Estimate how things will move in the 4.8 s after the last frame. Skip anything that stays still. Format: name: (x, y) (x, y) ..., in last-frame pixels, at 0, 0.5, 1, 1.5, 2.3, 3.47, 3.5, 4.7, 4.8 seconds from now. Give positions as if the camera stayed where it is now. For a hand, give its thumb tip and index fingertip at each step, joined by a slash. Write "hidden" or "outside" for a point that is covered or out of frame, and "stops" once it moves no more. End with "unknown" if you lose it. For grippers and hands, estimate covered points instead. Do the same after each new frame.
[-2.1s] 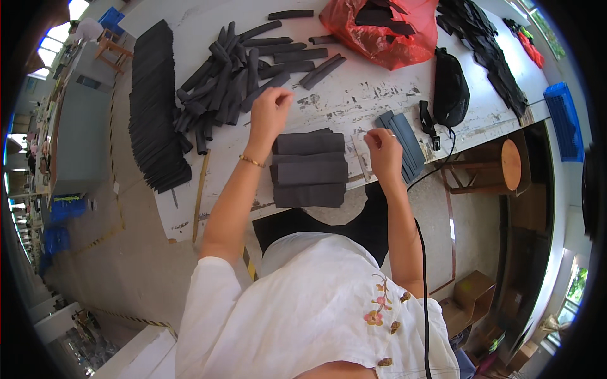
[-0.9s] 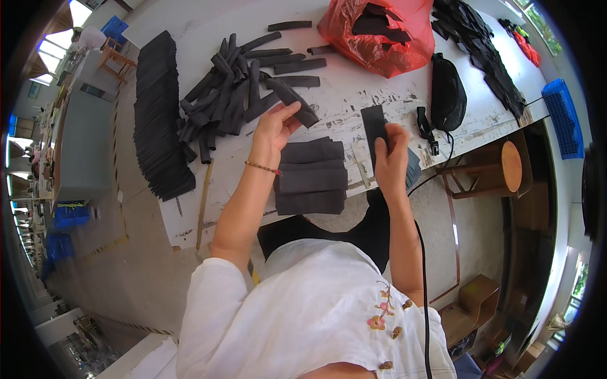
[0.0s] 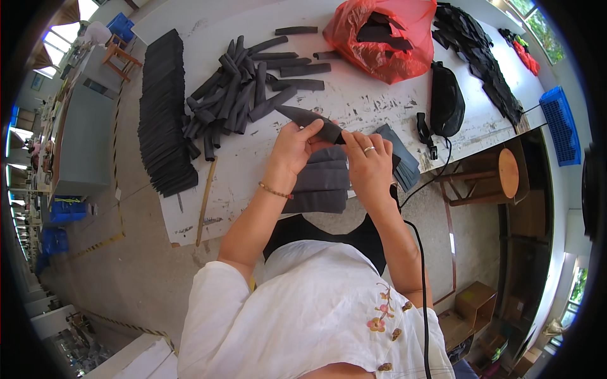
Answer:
gray fabric sleeve: (309, 121) (298, 122) (301, 127) (299, 127) (295, 127) (309, 127) (308, 125) (312, 154) (316, 155)
dark blue-gray flat insert strip: (354, 143) (341, 155) hidden hidden hidden hidden hidden hidden hidden
left hand: (319, 118)/(322, 115) (331, 125)/(342, 126) (331, 126)/(343, 128) (315, 118)/(330, 113) (307, 116)/(326, 109) (294, 123)/(300, 124) (294, 123)/(299, 125) (277, 130)/(274, 128) (273, 109)/(269, 106)
right hand: (347, 149)/(348, 133) (338, 165)/(343, 147) (343, 164)/(346, 153) (341, 158)/(345, 152) (335, 153)/(339, 148) (344, 147)/(348, 141) (340, 149)/(342, 142) (349, 149)/(351, 142) (363, 149)/(367, 140)

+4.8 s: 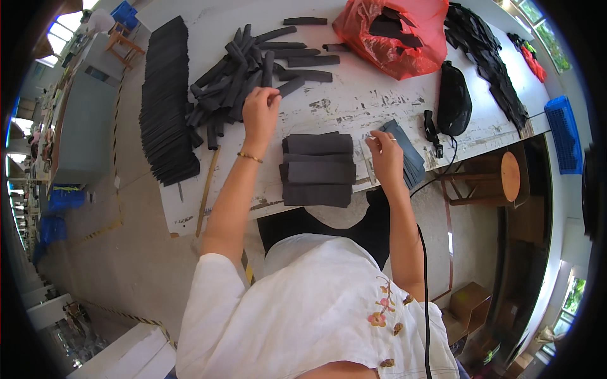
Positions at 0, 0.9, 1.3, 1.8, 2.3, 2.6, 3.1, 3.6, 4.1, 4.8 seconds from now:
gray fabric sleeve: (287, 89) (294, 98) (306, 106) (317, 109) (312, 107) (296, 114) (302, 126) (305, 126) (305, 125) (322, 132)
dark blue-gray flat insert strip: (405, 151) (396, 135) (354, 147) (357, 142) (347, 138) (340, 150) (341, 149) hidden hidden hidden
left hand: (279, 99)/(275, 96) (287, 97)/(295, 101) (298, 105)/(309, 105) (311, 111)/(320, 107) (317, 114)/(319, 100) (325, 117)/(337, 114) (329, 122)/(342, 117) (318, 116)/(334, 111) (314, 114)/(331, 108) (287, 106)/(295, 101)
right hand: (369, 143)/(373, 135) (401, 141)/(407, 132) (349, 157)/(361, 144) (353, 147)/(353, 132) (339, 146)/(348, 121) (340, 166)/(349, 146) (341, 163)/(348, 150) (346, 156)/(351, 151) (338, 151)/(346, 145) (355, 142)/(360, 139)

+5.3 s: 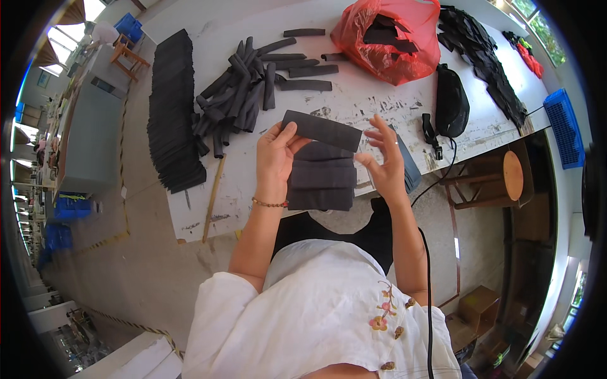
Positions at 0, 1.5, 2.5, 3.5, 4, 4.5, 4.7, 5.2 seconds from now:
gray fabric sleeve: (322, 131) (288, 150) stops
gray fabric sleeve: (306, 85) (307, 91) (306, 107) (315, 117) (306, 124) (304, 122) (306, 126) (308, 126)
dark blue-gray flat insert strip: (409, 163) (398, 150) (357, 150) (360, 138) (352, 155) hidden hidden hidden
left hand: (292, 122)/(299, 121) (295, 86)/(298, 85) (305, 103)/(308, 107) (319, 112)/(325, 111) (339, 125)/(350, 120) (337, 120)/(348, 113) (308, 110)/(320, 101) (313, 114)/(327, 105)
right hand: (358, 144)/(363, 128) (393, 160)/(398, 154) (351, 160)/(361, 140) (358, 150)/(356, 132) (348, 162)/(353, 145) (349, 158)/(353, 148) (346, 156)/(352, 152) (343, 154)/(348, 149)

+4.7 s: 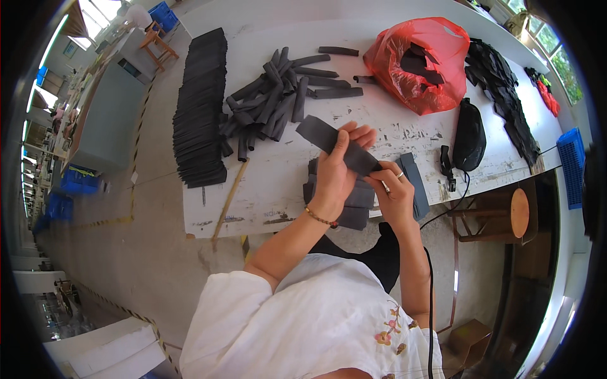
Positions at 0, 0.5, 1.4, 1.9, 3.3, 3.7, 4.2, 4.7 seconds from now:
gray fabric sleeve: (337, 145) (338, 145) (337, 155) (338, 163) (346, 172) stops
gray fabric sleeve: (339, 93) (339, 93) (339, 93) (339, 93) (332, 103) (327, 117) (340, 120) (345, 122)
dark blue-gray flat insert strip: hidden hidden hidden (418, 188) (404, 184) (404, 170) (384, 166) (379, 163)
left hand: (341, 130)/(353, 123) (346, 135)/(358, 128) (313, 140)/(317, 135) (303, 139)/(309, 133) (328, 104)/(330, 109) (329, 115)/(334, 117) (343, 119)/(349, 122) (350, 124)/(355, 125)
right hand: (369, 179)/(375, 176) (366, 176)/(372, 172) (371, 169)/(376, 165) (370, 165)/(371, 165) (401, 194)/(403, 189) (403, 174)/(409, 167) (378, 177)/(390, 153) (379, 175)/(385, 158)

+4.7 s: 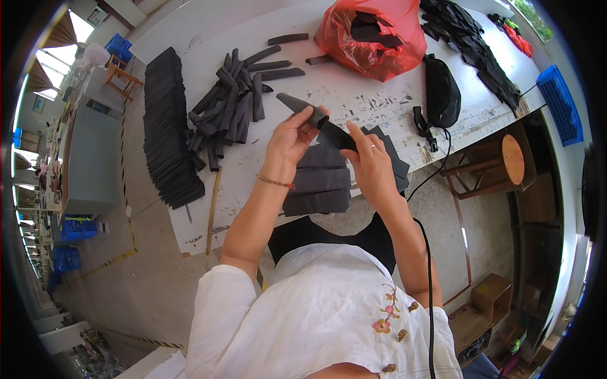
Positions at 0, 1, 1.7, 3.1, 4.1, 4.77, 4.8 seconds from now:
gray fabric sleeve: (303, 108) (283, 112) (283, 123) (290, 136) (293, 135) stops
dark blue-gray flat insert strip: (343, 140) (339, 147) (330, 146) hidden hidden hidden hidden
left hand: (307, 109)/(314, 108) (319, 121)/(330, 115) (313, 120)/(329, 118) (300, 125)/(318, 120) (277, 120)/(292, 111) (265, 127)/(276, 132) (266, 128)/(276, 132)
right hand: (347, 153)/(348, 134) (344, 167)/(349, 148) (337, 160)/(340, 149) (333, 153)/(331, 148) (328, 135)/(331, 136) (331, 163)/(327, 152) (330, 165)/(329, 151)

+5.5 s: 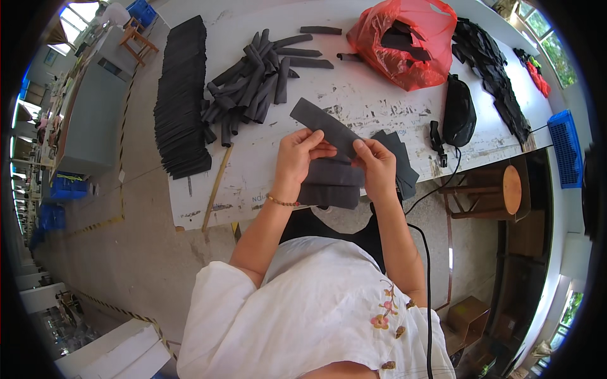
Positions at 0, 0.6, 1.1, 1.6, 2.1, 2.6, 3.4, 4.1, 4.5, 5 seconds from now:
gray fabric sleeve: (327, 128) (328, 136) (331, 142) (337, 149) stops
gray fabric sleeve: (350, 57) (350, 57) (350, 57) (350, 57) (350, 62) (323, 92) (333, 107) (317, 102) (320, 114) (327, 121)
dark blue-gray flat insert strip: hidden hidden hidden (397, 151) (386, 162) (374, 142) (373, 136) (359, 147) (359, 145) hidden
left hand: (320, 130)/(323, 139) (300, 124)/(304, 131) (296, 127)/(297, 129) (315, 84)/(312, 84) (344, 62)/(342, 61) (323, 93)/(327, 95) (338, 109)/(345, 110) (347, 112)/(358, 114) (349, 119)/(363, 121) (335, 108)/(347, 106)
right hand: (358, 143)/(353, 143) (366, 137)/(357, 138) (361, 138)/(359, 137) (382, 155)/(389, 148) (381, 171)/(386, 164) (366, 148)/(378, 139) (372, 143)/(374, 131) (356, 159)/(364, 141) (357, 157)/(363, 146) (366, 158)/(369, 152)

